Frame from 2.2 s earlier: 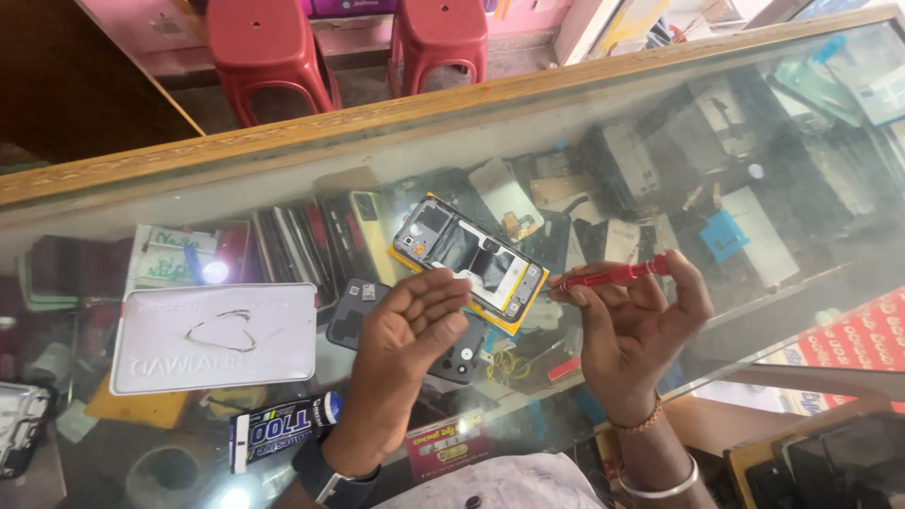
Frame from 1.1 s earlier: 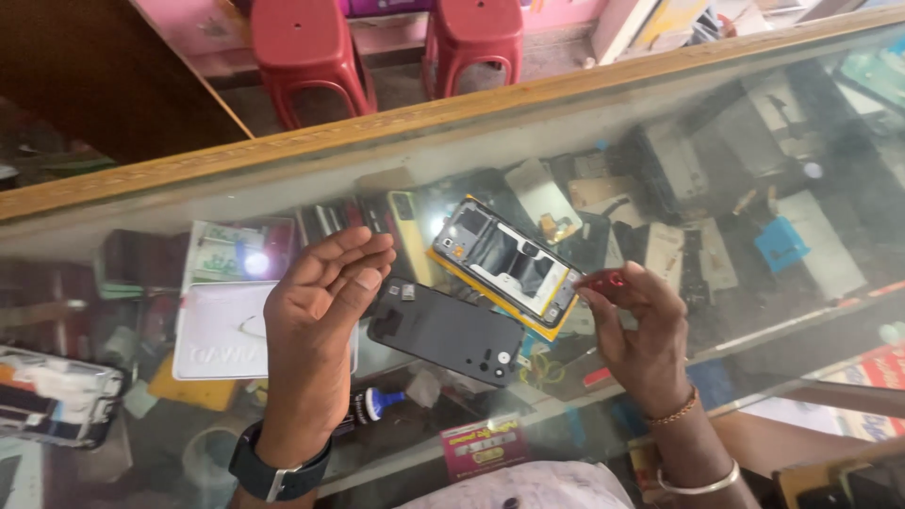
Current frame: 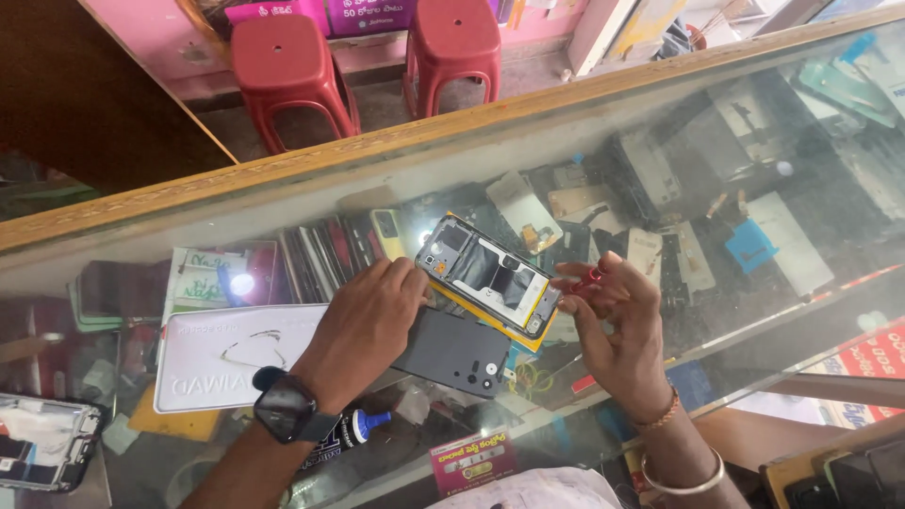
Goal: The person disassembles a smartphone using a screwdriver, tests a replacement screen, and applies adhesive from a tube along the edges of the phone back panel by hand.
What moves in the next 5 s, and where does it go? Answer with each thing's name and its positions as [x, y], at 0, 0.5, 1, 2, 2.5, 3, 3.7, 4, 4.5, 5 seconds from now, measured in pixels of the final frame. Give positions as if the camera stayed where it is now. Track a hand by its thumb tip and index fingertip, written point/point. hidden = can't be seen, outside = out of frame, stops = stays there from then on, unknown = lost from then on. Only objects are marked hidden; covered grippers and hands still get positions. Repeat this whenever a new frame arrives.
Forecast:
red precision screwdriver: [583, 283] [592, 294] [597, 300] [591, 318] [580, 321] [614, 307] [601, 307] [579, 306] [585, 314] [577, 312]
left hand: [419, 301]/[416, 293] [443, 325]/[439, 310] [461, 335]/[465, 323] [498, 358]/[499, 329] [504, 356]/[501, 327] [496, 350]/[490, 305] [466, 332]/[463, 289] [464, 333]/[459, 288] [487, 349]/[489, 317] [527, 392]/[538, 376]
right hand: [572, 302]/[610, 265] [576, 302]/[621, 265] [575, 307]/[628, 277] [564, 336]/[656, 285] [557, 336]/[641, 289] [594, 322]/[666, 286] [588, 323]/[641, 290] [573, 323]/[609, 288] [573, 322]/[606, 290] [574, 323]/[600, 301]

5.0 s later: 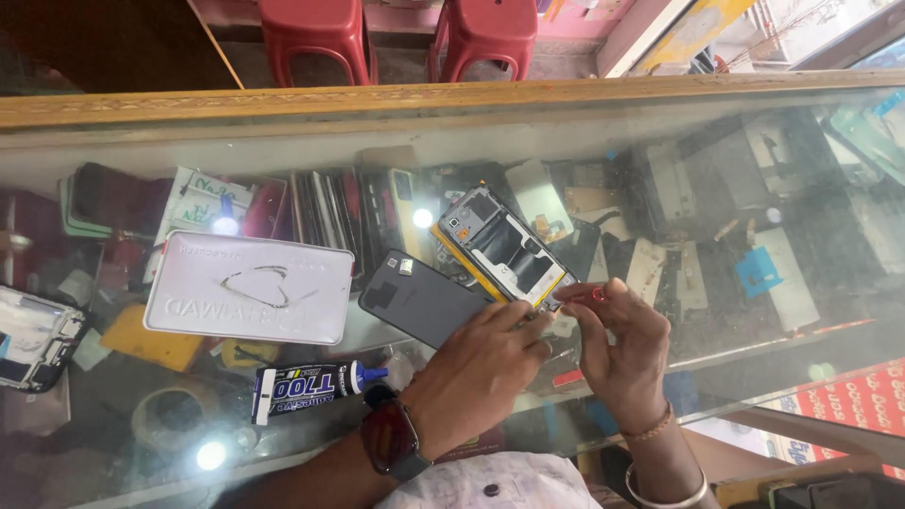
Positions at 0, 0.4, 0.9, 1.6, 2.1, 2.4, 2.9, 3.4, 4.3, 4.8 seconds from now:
red precision screwdriver: [584, 296] [599, 296] [593, 301] [591, 294] [589, 300] [585, 304] [584, 299] [582, 300] [605, 276] [596, 289]
left hand: [523, 367]/[536, 353] [522, 368]/[535, 355] [525, 369]/[536, 357] [521, 375]/[531, 359] [410, 267]/[414, 254] [434, 267]/[420, 271] [436, 255]/[424, 251] [450, 301]/[452, 292] [499, 322]/[486, 293] [496, 330]/[481, 298]
right hand: [577, 307]/[612, 287] [576, 298]/[635, 278] [582, 312]/[616, 297] [570, 299]/[627, 274] [580, 306]/[596, 298] [578, 316]/[587, 302] [573, 319]/[619, 286] [568, 313]/[611, 274] [577, 298]/[685, 240] [570, 307]/[669, 254]

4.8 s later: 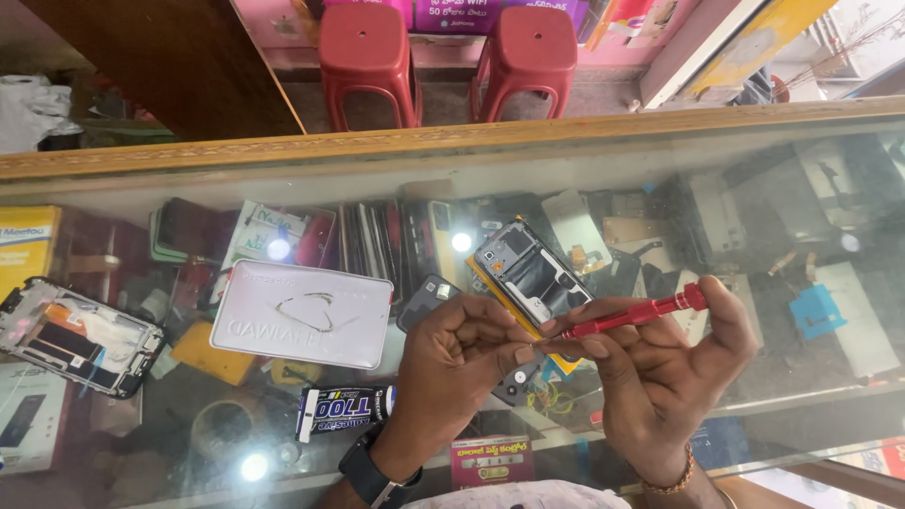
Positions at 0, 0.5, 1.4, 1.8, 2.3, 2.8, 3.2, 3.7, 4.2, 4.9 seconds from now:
red precision screwdriver: [625, 317] [584, 300] [538, 204] [517, 207] [523, 207] [523, 212] [513, 213] [525, 205] [555, 194] [560, 236]
left hand: [527, 354]/[513, 324] [513, 339]/[505, 310] [414, 299]/[399, 260] [434, 298]/[436, 277] [477, 282]/[465, 284] [451, 283]/[457, 275] [476, 284]/[469, 284] [474, 302]/[466, 292] [473, 300]/[473, 285] [482, 293]/[475, 272]
right hand: [599, 334]/[697, 284] [565, 322]/[641, 268] [536, 223]/[561, 175] [513, 228]/[531, 180] [504, 226]/[533, 172] [513, 230]/[534, 178] [502, 229]/[527, 176] [505, 230]/[533, 178] [541, 219]/[584, 153] [542, 260]/[613, 188]

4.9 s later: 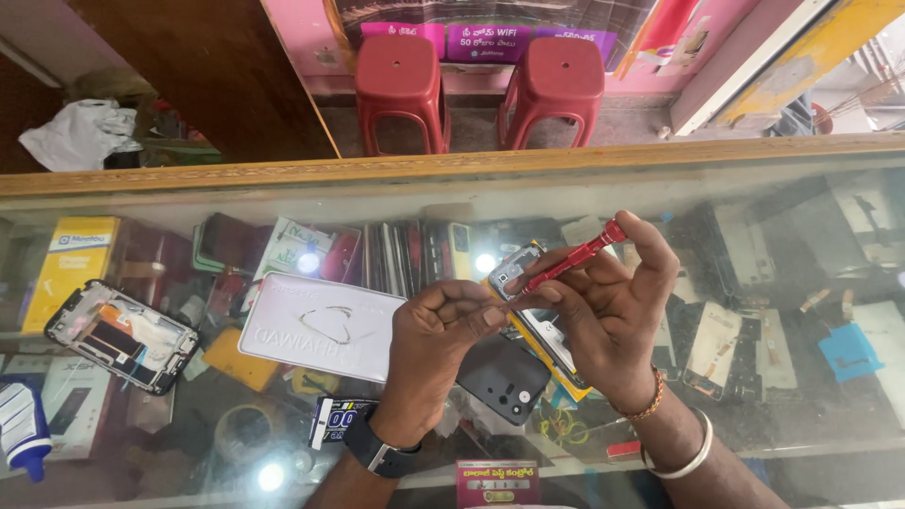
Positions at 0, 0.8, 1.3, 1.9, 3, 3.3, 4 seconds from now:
red precision screwdriver: [568, 262] [577, 252] [578, 239] [575, 219] [542, 223] [530, 234] [533, 221]
left hand: [495, 313]/[489, 293] [500, 303]/[496, 288] [519, 299]/[510, 270] [541, 343]/[512, 241] [460, 341]/[406, 235] [442, 333]/[381, 243] [232, 283]/[166, 234]
right hand: [552, 284]/[619, 217] [558, 274]/[629, 213] [564, 258]/[628, 205] [568, 231]/[608, 182] [532, 241]/[564, 193] [523, 249]/[545, 203] [518, 246]/[547, 200]

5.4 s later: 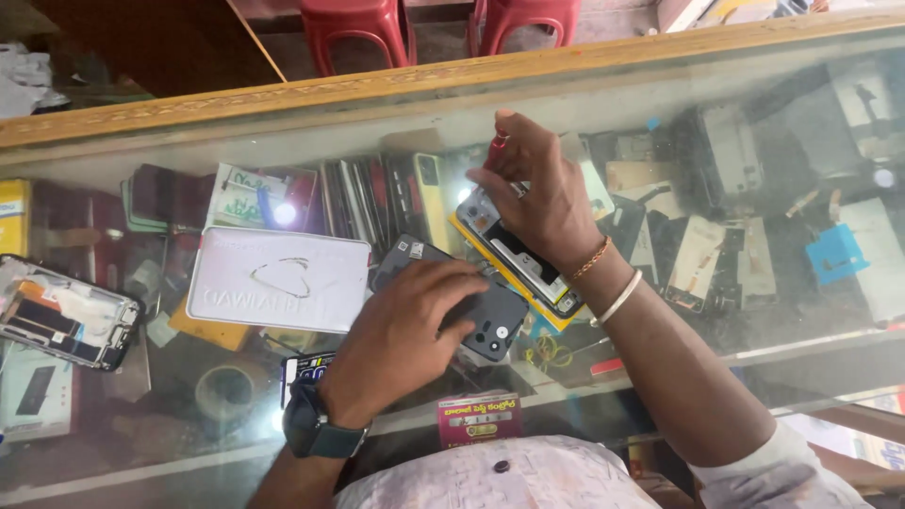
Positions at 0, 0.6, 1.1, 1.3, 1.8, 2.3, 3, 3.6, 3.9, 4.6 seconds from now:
red precision screwdriver: [495, 150] [514, 147] [449, 374] [446, 374] [551, 387] stops
opened smartphone: [520, 254] [520, 254] [520, 254] [520, 254] [520, 254] [542, 228] [510, 229] [553, 275] [557, 277] [553, 291]
dark grey phone back panel: [451, 298] [456, 305] [435, 287] [442, 282] [499, 293] [615, 352] stops
small SIM tray: hidden hidden hidden hidden [530, 352] [601, 338] [608, 281] [640, 272] [641, 277] [614, 281]
left hand: [471, 329]/[479, 287] [472, 356]/[509, 278] [387, 248]/[385, 227] [411, 239]/[406, 227] [454, 243]/[442, 234] [577, 328]/[620, 270] [552, 287]/[608, 206] [583, 321]/[645, 205] [587, 318]/[663, 217] [572, 334]/[643, 245]
right hand: [476, 175]/[508, 116] [490, 174]/[541, 99] [463, 402]/[435, 327] [454, 394]/[452, 371] [521, 363]/[526, 341] [613, 350]/[607, 336] [616, 291]/[619, 281] [651, 302]/[656, 281] [653, 306]/[665, 283] [630, 300]/[621, 292]

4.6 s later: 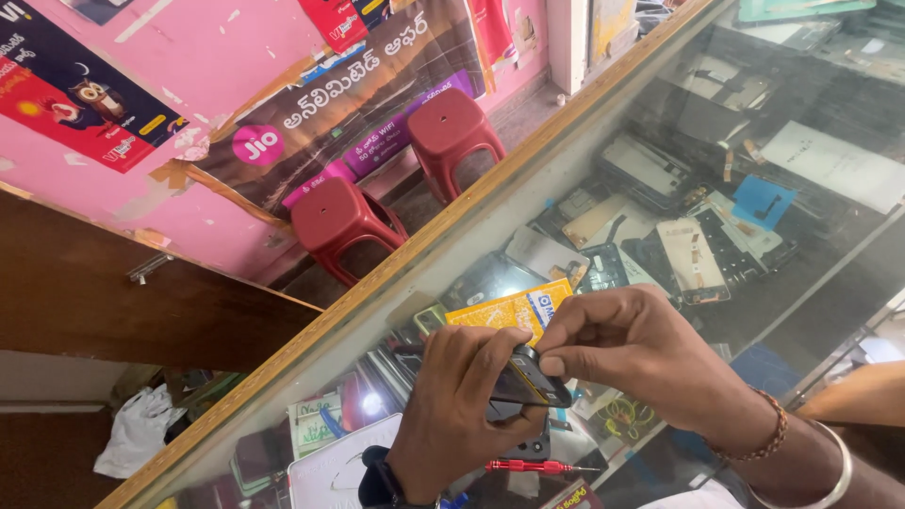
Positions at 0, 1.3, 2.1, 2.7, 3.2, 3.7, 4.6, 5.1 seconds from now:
opened smartphone: [523, 376] [518, 389] [499, 399] [499, 388] [506, 381] [505, 384] [494, 381] [509, 354]
left hand: [539, 406]/[519, 331] [555, 400]/[482, 336] [549, 414]/[457, 355] [522, 406]/[460, 340] [503, 391]/[476, 372] [507, 399]/[474, 379] [497, 398]/[463, 379] [440, 407]/[397, 351]
right hand: [552, 362]/[547, 358] [529, 410]/[530, 363] [520, 421]/[518, 376] [520, 405]/[524, 360] [524, 410]/[524, 364] [514, 398]/[521, 367] [574, 350]/[554, 349] [544, 373]/[546, 381]

